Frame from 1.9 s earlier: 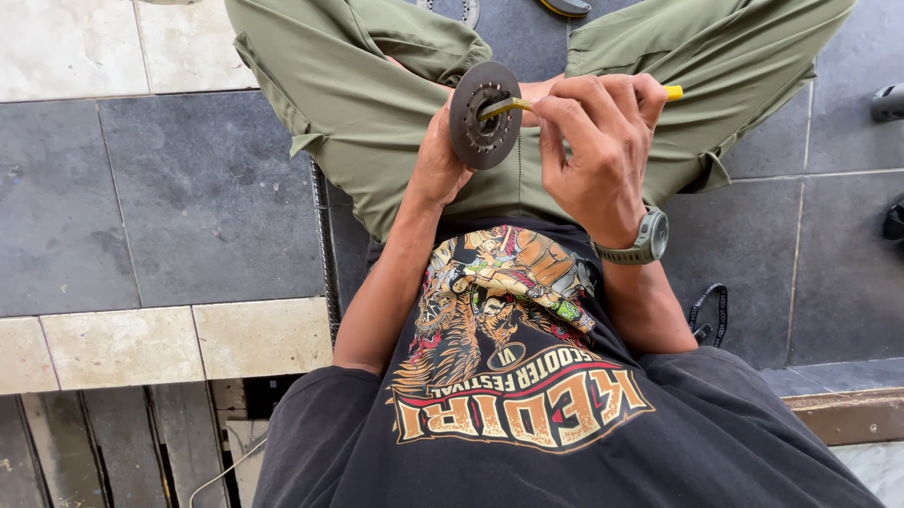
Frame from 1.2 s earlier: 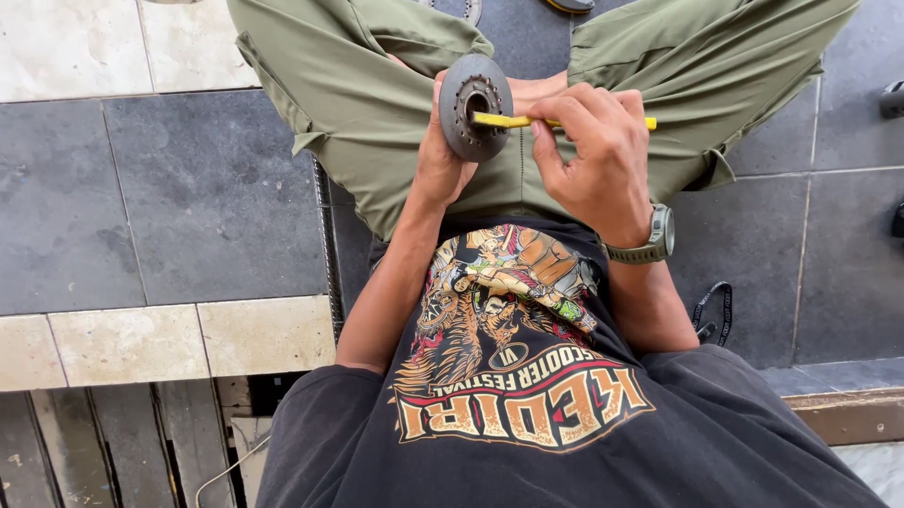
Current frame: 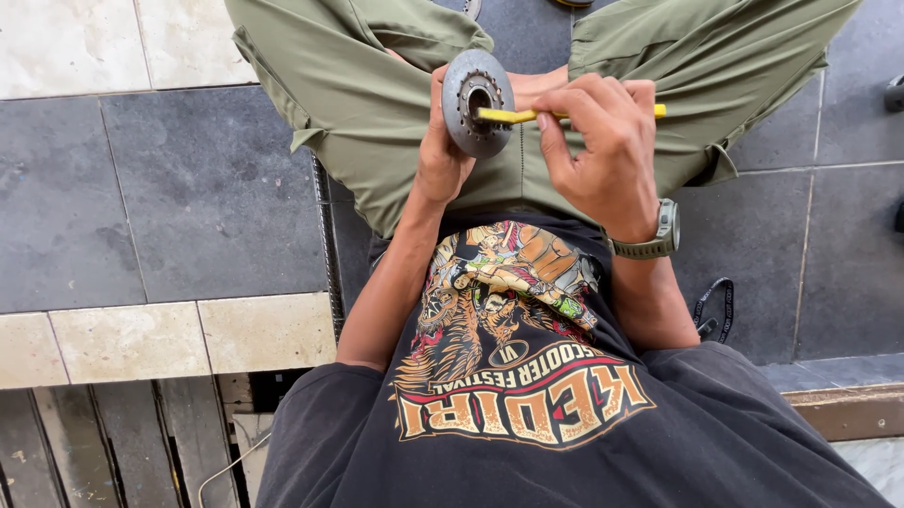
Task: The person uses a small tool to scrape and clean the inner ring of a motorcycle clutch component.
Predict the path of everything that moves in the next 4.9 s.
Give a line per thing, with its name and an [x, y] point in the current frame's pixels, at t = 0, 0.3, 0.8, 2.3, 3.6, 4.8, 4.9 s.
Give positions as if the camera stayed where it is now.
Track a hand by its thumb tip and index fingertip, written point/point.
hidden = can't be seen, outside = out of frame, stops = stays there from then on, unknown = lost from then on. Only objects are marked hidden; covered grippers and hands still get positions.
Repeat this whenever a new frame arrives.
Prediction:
left hand: [447, 98]/[473, 66] [447, 119]/[472, 69] [444, 111]/[476, 101] [450, 101]/[477, 85] [434, 90]/[478, 68] [439, 101]/[476, 75] [443, 117]/[468, 73]

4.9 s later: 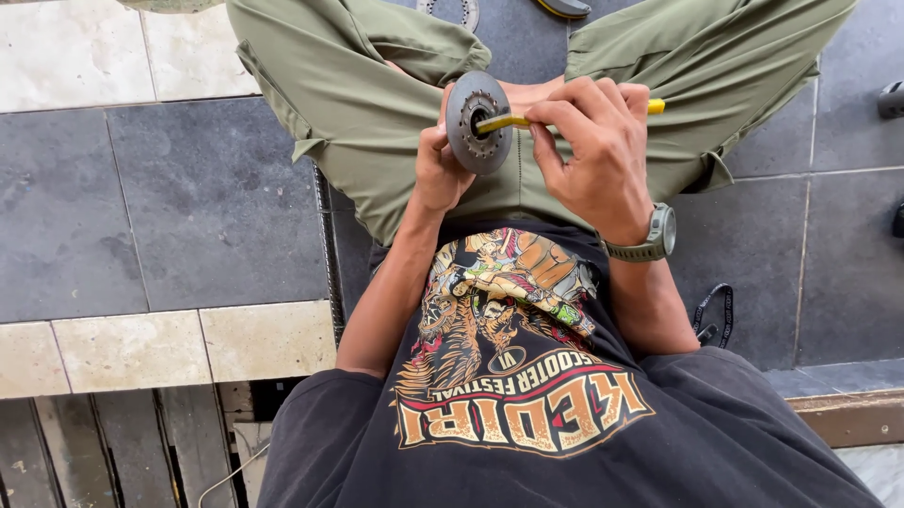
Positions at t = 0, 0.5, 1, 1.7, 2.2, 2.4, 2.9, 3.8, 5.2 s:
small yellow wire brush: [566, 116] [582, 99] [566, 118] [563, 121] [567, 111] [574, 101] [560, 125] [578, 108] [563, 124]
left hand: [445, 125]/[469, 82] [441, 111]/[476, 102] [442, 122]/[466, 122] [435, 107]/[474, 92] [445, 124]/[476, 114] [446, 119]/[479, 126] [437, 117]/[471, 92] [447, 112]/[484, 96] [448, 124]/[477, 84]
right hand: [532, 123]/[528, 118] [560, 103]/[558, 91] [534, 123]/[530, 117] [537, 125]/[530, 116] [531, 118]/[529, 113] [535, 113]/[531, 107] [532, 127]/[524, 118] [559, 104]/[553, 93] [531, 126]/[523, 117]

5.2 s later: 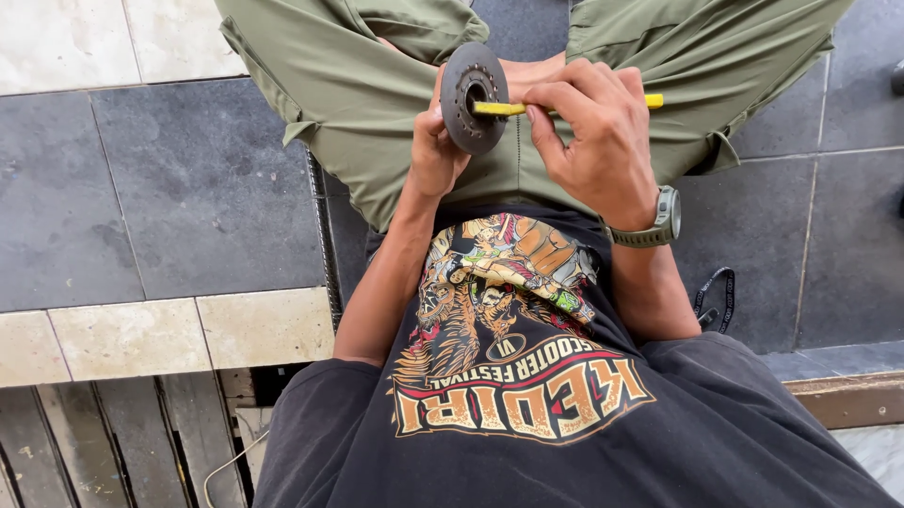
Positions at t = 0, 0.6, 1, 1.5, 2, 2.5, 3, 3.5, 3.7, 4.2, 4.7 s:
small yellow wire brush: [564, 106] [584, 80] [568, 104] [577, 81] [559, 109] [575, 85] [562, 107] [572, 87] [572, 80] [554, 101] [571, 82]
left hand: [444, 107]/[474, 65] [443, 102]/[473, 109] [442, 99]/[474, 62] [446, 97]/[479, 107] [443, 88]/[471, 61] [453, 97]/[482, 111] [446, 92]/[478, 60] [453, 96]/[485, 82] [445, 93]/[481, 80] [433, 89]/[459, 59] [443, 93]/[476, 92]
right hand: [530, 108]/[522, 99] [542, 86]/[543, 74] [530, 102]/[526, 95] [530, 89]/[528, 86] [525, 109]/[521, 100] [529, 91]/[528, 84] [531, 106]/[525, 94] [526, 94]/[527, 88] [524, 87]/[528, 83] [523, 100]/[522, 93] [525, 88]/[527, 84]

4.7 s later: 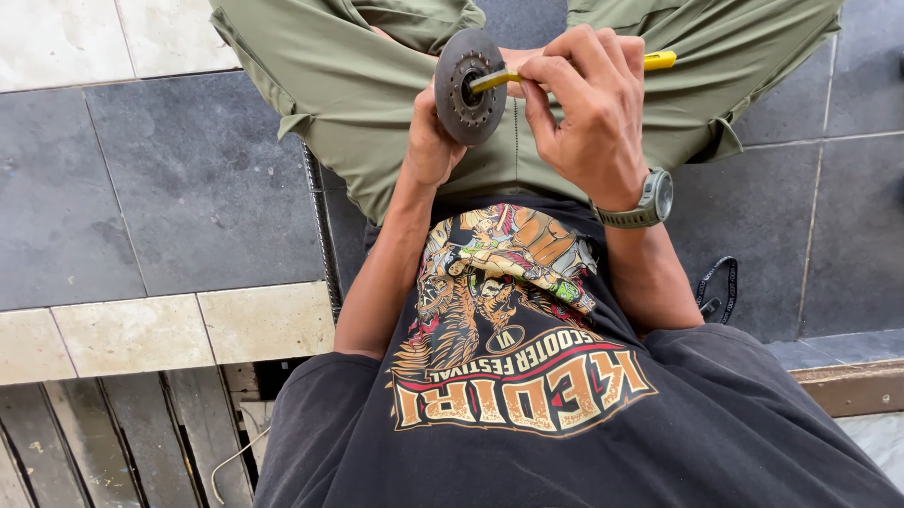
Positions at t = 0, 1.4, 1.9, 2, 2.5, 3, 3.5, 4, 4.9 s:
metal clutch gear with disc: [470, 87] [406, 66] [377, 63] [366, 61] [370, 50] [342, 61] [412, 52] [432, 62] [452, 70]
small yellow wire brush: [566, 71] [589, 63] [471, 125] [529, 74] [518, 54] [554, 46] [554, 17] [523, 70] [526, 75]
left hand: [439, 86]/[472, 85] [375, 77]/[411, 59] [340, 43]/[378, 38] [329, 40]/[368, 37] [344, 58]/[374, 43] [310, 76]/[359, 52] [380, 59]/[419, 50] [400, 71]/[420, 51] [422, 76]/[445, 57]
right hand: [520, 78]/[521, 74] [566, 52]/[573, 41] [484, 133]/[483, 143] [528, 80]/[520, 64] [522, 65]/[519, 70] [559, 12]/[549, 16] [560, 24]/[547, 15] [515, 74]/[521, 58] [522, 84]/[521, 72]

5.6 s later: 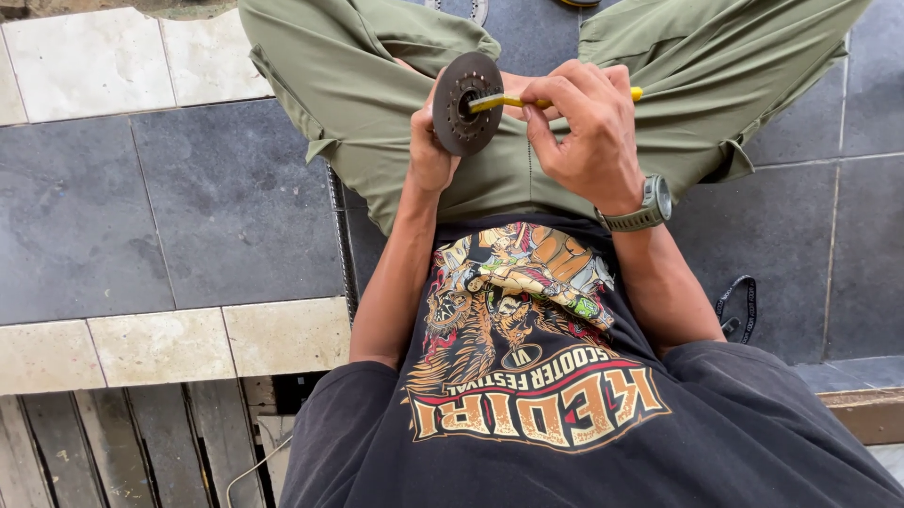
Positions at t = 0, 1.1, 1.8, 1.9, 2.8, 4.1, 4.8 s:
metal clutch gear with disc: [468, 103] [458, 96] [462, 97] [461, 97] [456, 102] [465, 99] [450, 93]
small yellow wire brush: [549, 100] [527, 98] [517, 102] [509, 118] [515, 102] [514, 106] [536, 91]
left hand: [442, 106]/[475, 73] [425, 104]/[450, 103] [430, 103]/[456, 92] [430, 102]/[460, 90] [426, 98]/[460, 79] [430, 101]/[459, 87] [418, 96]/[446, 82]
right hand: [529, 111]/[525, 100] [525, 100]/[513, 87] [509, 108]/[494, 89] [500, 125]/[484, 106] [511, 106]/[494, 85] [506, 112]/[492, 90] [534, 104]/[530, 78]

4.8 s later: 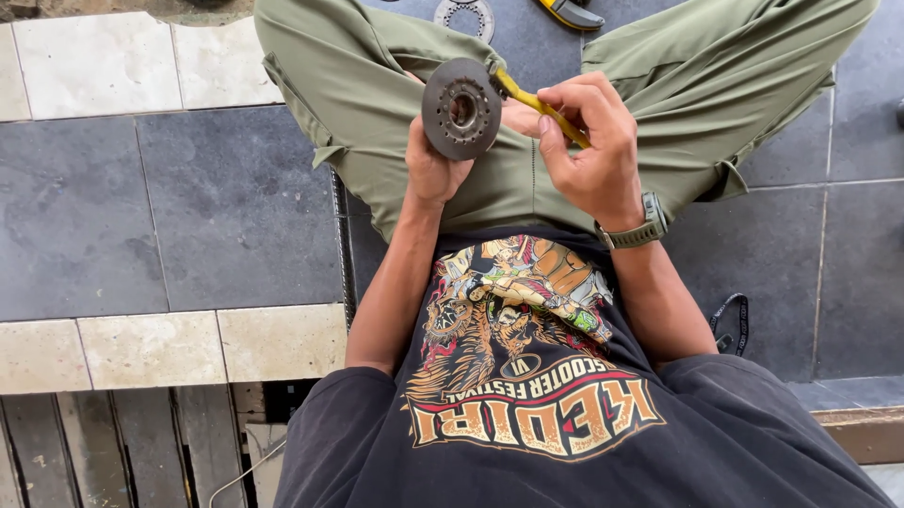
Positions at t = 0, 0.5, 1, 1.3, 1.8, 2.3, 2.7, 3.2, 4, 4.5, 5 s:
metal clutch gear with disc: [460, 109] [462, 109] [481, 112] [494, 117] [503, 115] [502, 115] [502, 117] [501, 117] [505, 122] [512, 129] [502, 133]
left hand: [429, 111]/[457, 98] [438, 123]/[449, 71] [489, 141]/[477, 82] [504, 148]/[474, 96] [523, 145]/[481, 104] [525, 144]/[481, 104] [525, 147]/[481, 106] [526, 149]/[485, 110] [538, 155]/[510, 117] [543, 163]/[508, 126] [524, 162]/[487, 108]
right hand: [546, 123]/[544, 99] [544, 127]/[541, 109] [542, 133]/[538, 117] [548, 128]/[544, 117] [534, 132]/[535, 114] [542, 133]/[532, 114] [543, 129]/[529, 116] [555, 119]/[533, 107] [547, 125]/[528, 113] [553, 135]/[527, 116] [554, 138]/[522, 120]

